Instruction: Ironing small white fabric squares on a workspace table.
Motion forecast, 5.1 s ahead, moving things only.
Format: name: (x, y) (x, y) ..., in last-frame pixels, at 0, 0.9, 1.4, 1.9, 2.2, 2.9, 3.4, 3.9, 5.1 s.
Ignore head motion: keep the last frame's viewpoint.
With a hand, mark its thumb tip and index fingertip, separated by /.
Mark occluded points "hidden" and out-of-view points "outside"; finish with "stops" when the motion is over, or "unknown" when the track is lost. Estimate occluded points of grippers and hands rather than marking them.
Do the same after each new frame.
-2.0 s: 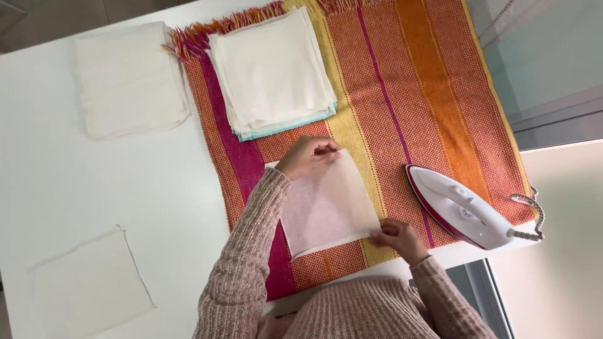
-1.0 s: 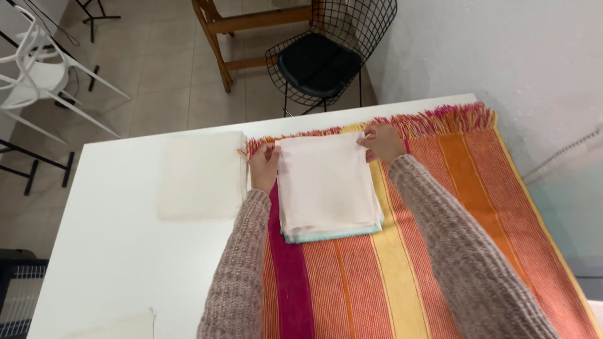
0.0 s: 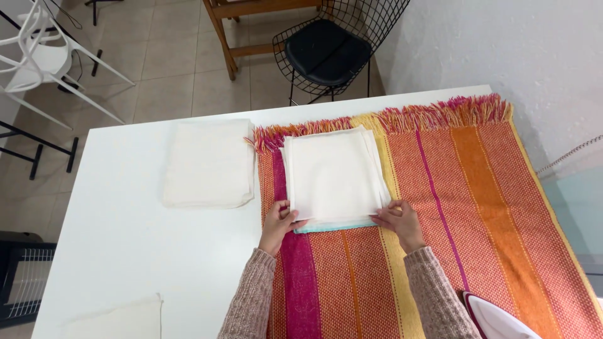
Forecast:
white fabric square: (209, 163) (212, 157) (229, 168) (304, 303) outside outside (377, 330) (379, 335) outside
white and magenta iron: (504, 324) (504, 324) (504, 324) (504, 324) (504, 324) (504, 324) (504, 324) (504, 324) (378, 303)
left hand: (294, 211)/(289, 202) (246, 190)/(242, 180) (209, 175)/(211, 174) (348, 278)/(351, 266) outside (330, 314)/(327, 306) (327, 323)/(323, 313) outside outside
right hand: (381, 210)/(390, 205) (368, 273)/(373, 267) (365, 273)/(367, 268) (333, 293)/(339, 263) outside (413, 305)/(418, 299) (413, 323)/(427, 311) outside (353, 337)/(362, 308)

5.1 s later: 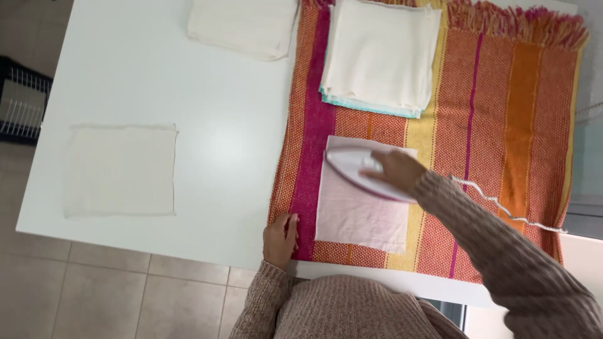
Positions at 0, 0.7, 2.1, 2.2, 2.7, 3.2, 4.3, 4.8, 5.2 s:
white and magenta iron: (377, 172) (356, 152) (370, 180) (373, 159) (379, 243) (387, 181) (399, 243) (399, 233) (406, 163)
left hand: (292, 218)/(297, 223) (286, 215)/(291, 227) (275, 222)/(283, 245) (276, 221)/(284, 245) (279, 218)/(284, 241) (280, 223)/(285, 244) stops
right hand: (361, 177)/(371, 162) (340, 154)/(354, 143) (357, 187)/(369, 176) (358, 157)/(373, 152) (363, 259)/(373, 243) (373, 190)/(387, 182) (382, 258)/(392, 241) (386, 241)/(397, 227) (387, 155)/(403, 151)

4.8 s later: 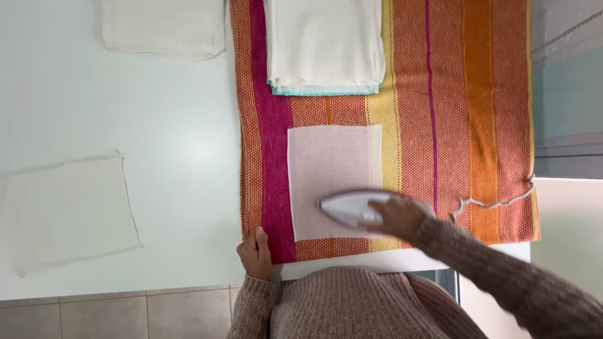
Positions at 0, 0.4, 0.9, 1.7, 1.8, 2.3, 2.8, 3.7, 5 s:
white fabric square: (336, 181) (336, 181) (336, 181) (336, 181) (336, 181) (337, 169) (336, 171) (338, 169) (335, 173)
white and magenta iron: (373, 211) (367, 141) (371, 225) (462, 137) (462, 137) (462, 137) (462, 137) (462, 137) (434, 128)
left hand: (256, 226)/(265, 248) (255, 228)/(266, 249) (269, 199)/(276, 198) (293, 125)/(287, 111) (294, 122)/(289, 107) (291, 121)/(291, 113) (284, 122)/(289, 119) (293, 137)/(302, 115) (372, 150)/(375, 124)
right hand: (362, 221)/(372, 203) (347, 135)/(364, 127) (354, 232)/(365, 216) (380, 119)/(387, 96) (370, 120)/(377, 98) (373, 122)/(375, 111) (379, 116)/(376, 115) (386, 123)/(376, 114) (428, 134)/(441, 116)

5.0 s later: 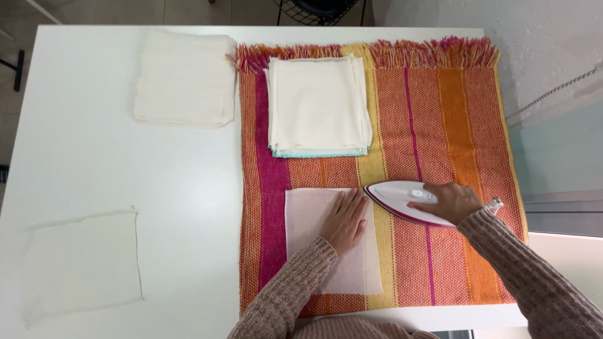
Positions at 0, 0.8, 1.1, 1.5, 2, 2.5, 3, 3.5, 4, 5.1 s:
white and magenta iron: (419, 202) (377, 189) (360, 190) (337, 189) (323, 191) (321, 193) (323, 191) (321, 190) (321, 193) (311, 189)
left hand: (364, 220)/(366, 197) (290, 191)/(290, 188) (283, 191)/(284, 188) (278, 192)/(279, 188) (246, 190)/(245, 181) (241, 195)/(243, 188) (241, 199)/(242, 191) (238, 199)/(239, 192) (240, 197)/(240, 190) (238, 191)/(239, 185)
right hand: (415, 207)/(426, 191) (371, 193)/(384, 181) (353, 193)/(368, 181) (327, 194)/(343, 180) (310, 193)/(325, 178) (308, 193)/(322, 181) (341, 193)/(326, 169) (335, 197)/(322, 166) (308, 190)/(319, 169) (296, 185)/(313, 168)

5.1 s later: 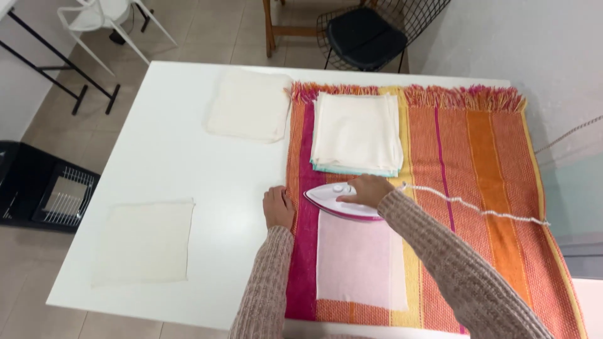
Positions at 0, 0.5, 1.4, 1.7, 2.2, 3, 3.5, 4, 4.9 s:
white and magenta iron: (349, 201) (362, 211) (387, 213) (354, 209) (346, 208) (436, 232) (455, 244) stops
left hand: (286, 196)/(287, 191) (308, 209)/(308, 189) (324, 219)/(315, 198) (299, 213)/(289, 196) (298, 215)/(288, 199) (305, 236)/(296, 221) (325, 297)/(313, 276) (324, 303)/(328, 304) (323, 304)/(318, 304)
right hand: (336, 196)/(351, 186) (349, 202)/(363, 194) (377, 209)/(394, 204) (341, 202)/(359, 199) (333, 204)/(349, 197) (427, 219)/(444, 224) (365, 307)/(372, 298) (365, 308)/(364, 304) (406, 313)/(406, 312)

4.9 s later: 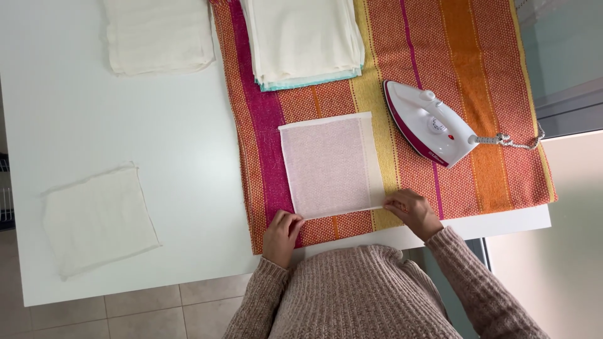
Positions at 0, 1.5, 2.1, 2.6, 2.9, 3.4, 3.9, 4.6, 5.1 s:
white and magenta iron: (428, 123) (428, 123) (428, 117) (447, 211) (436, 216) (423, 211) (405, 210) (377, 210) (351, 209)
left hand: (302, 221)/(298, 222) (369, 241)/(377, 217) (367, 240)/(377, 215) (365, 236)/(377, 217) (362, 231)/(376, 221) (323, 221)/(323, 212) (316, 220)/(314, 211) (303, 216)/(297, 216) (281, 212)/(278, 206)
right hand: (385, 204)/(386, 203) (382, 203)/(389, 193) (421, 110)/(438, 100) (444, 215)/(455, 198) (433, 225)/(442, 207) (421, 224)/(431, 206) (402, 224)/(412, 207) (370, 225)/(381, 206) (340, 228)/(354, 210)

